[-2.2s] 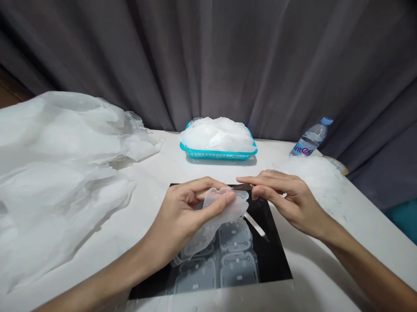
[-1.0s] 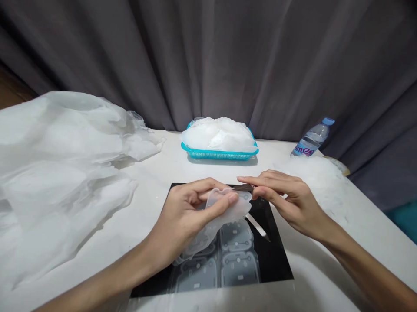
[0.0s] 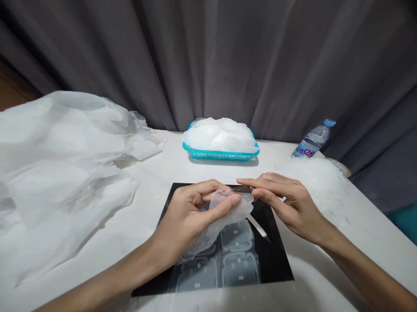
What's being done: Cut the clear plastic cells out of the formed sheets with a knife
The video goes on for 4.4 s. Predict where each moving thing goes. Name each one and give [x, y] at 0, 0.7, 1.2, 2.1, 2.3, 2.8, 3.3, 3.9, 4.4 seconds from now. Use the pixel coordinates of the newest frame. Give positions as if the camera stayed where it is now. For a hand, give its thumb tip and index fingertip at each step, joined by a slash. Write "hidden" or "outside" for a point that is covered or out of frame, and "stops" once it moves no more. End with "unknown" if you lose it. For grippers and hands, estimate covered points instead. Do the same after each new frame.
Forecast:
pink thread snips: [248, 189] [257, 168] [251, 179] [257, 185] stops
white craft knife: [257, 226] [257, 226] [257, 226] [257, 226] [257, 226] [257, 226] [257, 226] [257, 226] [261, 216]
clear plastic cell: [231, 207] [230, 205] [226, 201] [216, 202] [216, 208] [197, 186] [198, 171] [217, 197] [217, 187]
formed clear plastic sheet: [218, 254] [220, 254] [218, 253] [220, 248] [221, 248] [219, 243] [218, 239] stops
left hand: [241, 199]/[239, 204] [242, 196]/[240, 203] [239, 192]/[237, 185] [233, 196]/[230, 183] [235, 197]/[233, 198] [204, 174]/[200, 179] [211, 167]/[207, 165] [234, 187]/[231, 179] [220, 172]/[221, 172]
right hand: [253, 192]/[237, 180] [260, 169]/[257, 186] [251, 181]/[250, 178] [236, 199]/[230, 200] [236, 201]/[230, 201] [239, 197]/[238, 202] [239, 191]/[234, 181] [240, 193]/[237, 192] [265, 214]/[263, 208]

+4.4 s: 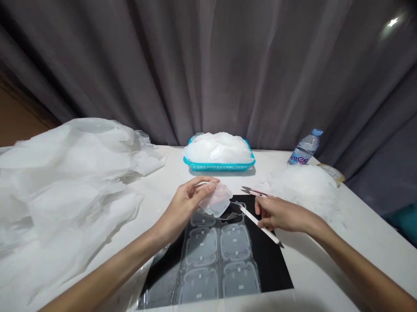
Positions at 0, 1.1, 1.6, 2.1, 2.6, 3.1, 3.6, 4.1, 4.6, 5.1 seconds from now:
white craft knife: [260, 224] [269, 231] [270, 215] [234, 211] [241, 209] [245, 209] [238, 230] [234, 227] [231, 235] [231, 237]
clear plastic cell: [216, 198] [206, 139] hidden hidden hidden hidden hidden hidden hidden hidden
left hand: [218, 184]/[220, 184] [212, 138]/[210, 131] [205, 233]/[206, 220] [203, 233]/[206, 213] [197, 209]/[196, 212] [198, 208]/[196, 216] [204, 227]/[205, 199] [207, 239]/[213, 220] stops
right hand: [264, 223]/[261, 216] [260, 236]/[275, 235] [266, 217]/[270, 215] [219, 215]/[219, 222] [229, 198]/[221, 212] [231, 201]/[228, 202] [216, 228]/[212, 225] [210, 229]/[209, 231] stops

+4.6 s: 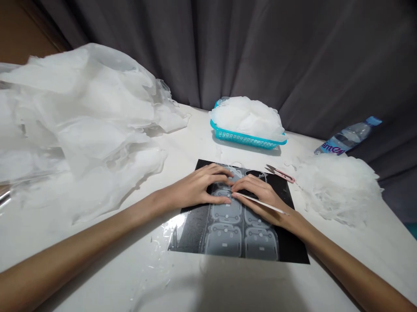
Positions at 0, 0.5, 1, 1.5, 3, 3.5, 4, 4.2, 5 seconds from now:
white craft knife: [260, 203] [259, 205] [253, 220] [260, 204] [284, 168] [299, 193] [296, 202] [299, 201] [265, 202]
clear plastic cell: [225, 180] [225, 180] [225, 180] [225, 180] [237, 171] [240, 179] [241, 186] [242, 188] [227, 181]
formed clear plastic sheet: [243, 215] [243, 215] [243, 215] [243, 215] [244, 210] [251, 211] stops
left hand: [230, 203]/[236, 188] [229, 204]/[235, 187] [231, 204]/[236, 172] [230, 205]/[235, 176] [240, 189]/[238, 160] [249, 177]/[242, 183] [252, 178]/[242, 186] [253, 178]/[246, 185] [248, 179]/[234, 176]
right hand: [236, 196]/[231, 196] [236, 196]/[233, 196] [234, 199]/[224, 187] [238, 197]/[236, 197] [254, 167]/[248, 168] [275, 162]/[259, 163] [261, 173]/[256, 173] [263, 174]/[257, 175] [247, 184]/[242, 175]

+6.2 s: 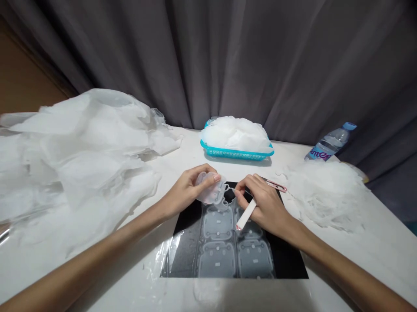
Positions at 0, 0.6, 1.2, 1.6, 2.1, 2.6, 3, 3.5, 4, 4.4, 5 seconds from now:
white craft knife: [248, 212] [259, 214] [257, 211] [299, 206] [300, 239] [290, 241] [293, 254] [289, 252] [322, 178] [317, 210] [273, 238]
clear plastic cell: [210, 188] [218, 198] [218, 193] hidden hidden hidden hidden hidden hidden hidden hidden
clear plastic cell: [249, 224] [249, 224] [249, 224] [249, 224] [249, 224] [249, 224] [249, 224] [249, 224] [282, 176] [243, 206] [241, 210]
left hand: [224, 176]/[217, 183] [232, 190]/[227, 191] [227, 195]/[221, 181] [232, 208]/[232, 192] [247, 238]/[249, 204] [254, 243]/[255, 219] [252, 244]/[253, 219] [253, 244]/[254, 217] [250, 242]/[242, 187] [250, 205]/[246, 206] [251, 208]/[239, 200]
right hand: [238, 193]/[238, 196] [238, 195]/[233, 195] [242, 189]/[239, 190] [277, 194]/[259, 203] [265, 234]/[263, 236] [259, 236]/[259, 237] [260, 236]/[261, 241] [257, 238]/[250, 230] [290, 170]/[285, 173] [276, 203]/[264, 195] [256, 220]/[252, 203]

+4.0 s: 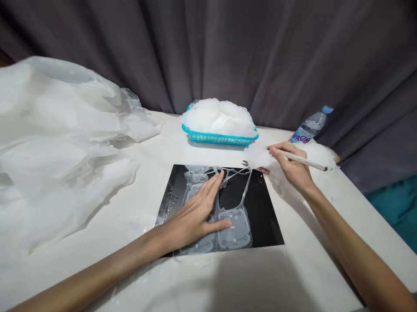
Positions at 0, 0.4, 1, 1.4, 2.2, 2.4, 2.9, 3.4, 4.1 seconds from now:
white craft knife: [297, 159] [290, 185] [252, 216] [251, 210] [251, 186] [256, 184] [264, 223] [271, 210] [273, 222]
clear plastic cell: [259, 157] [220, 187] [217, 190] [218, 191] [210, 223] [212, 210] [219, 205] [221, 198] [224, 203]
formed clear plastic sheet: [216, 212] [215, 217] [215, 217] [215, 217] [235, 199] [239, 198] stops
left hand: [231, 222]/[223, 172] [229, 187]/[227, 190] [230, 190]/[220, 184] [229, 185]/[218, 189] [225, 233]/[221, 225] [224, 210]/[220, 208] [232, 204]/[225, 196] [234, 198]/[228, 191] [235, 195]/[231, 205]
right hand: [269, 153]/[265, 156] [253, 182]/[243, 177] [236, 201]/[232, 185] [229, 201]/[230, 198] [248, 177]/[248, 175] [254, 177]/[252, 163] [234, 202]/[234, 203] [240, 193]/[240, 199] [241, 199]/[238, 197]

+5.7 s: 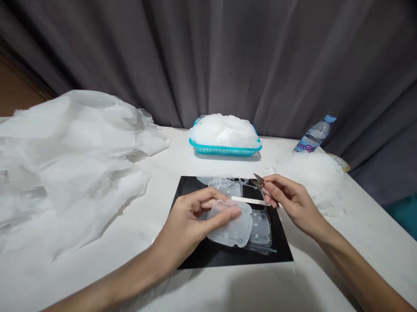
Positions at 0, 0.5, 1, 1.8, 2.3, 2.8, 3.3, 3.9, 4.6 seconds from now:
pink thread snips: [263, 185] [257, 208] [257, 211] [256, 215] [255, 215] [255, 215] [261, 212] [256, 212] [254, 214]
clear plastic cell: [230, 223] [234, 218] [234, 221] [233, 224] [234, 227] [235, 227] stops
left hand: [242, 212]/[236, 211] [239, 219]/[241, 218] [237, 225]/[244, 221] [235, 227]/[245, 221] [236, 229]/[245, 223] [236, 228]/[248, 225] [241, 229]/[246, 227] [244, 223]/[240, 224] [241, 228]/[241, 232]
right hand: [265, 183]/[259, 191] [260, 213]/[245, 201] [261, 219]/[249, 200] [260, 222]/[249, 201] [261, 222]/[249, 201] [259, 223]/[248, 200] [263, 219]/[252, 198] [259, 218]/[246, 202] [259, 220]/[245, 203]

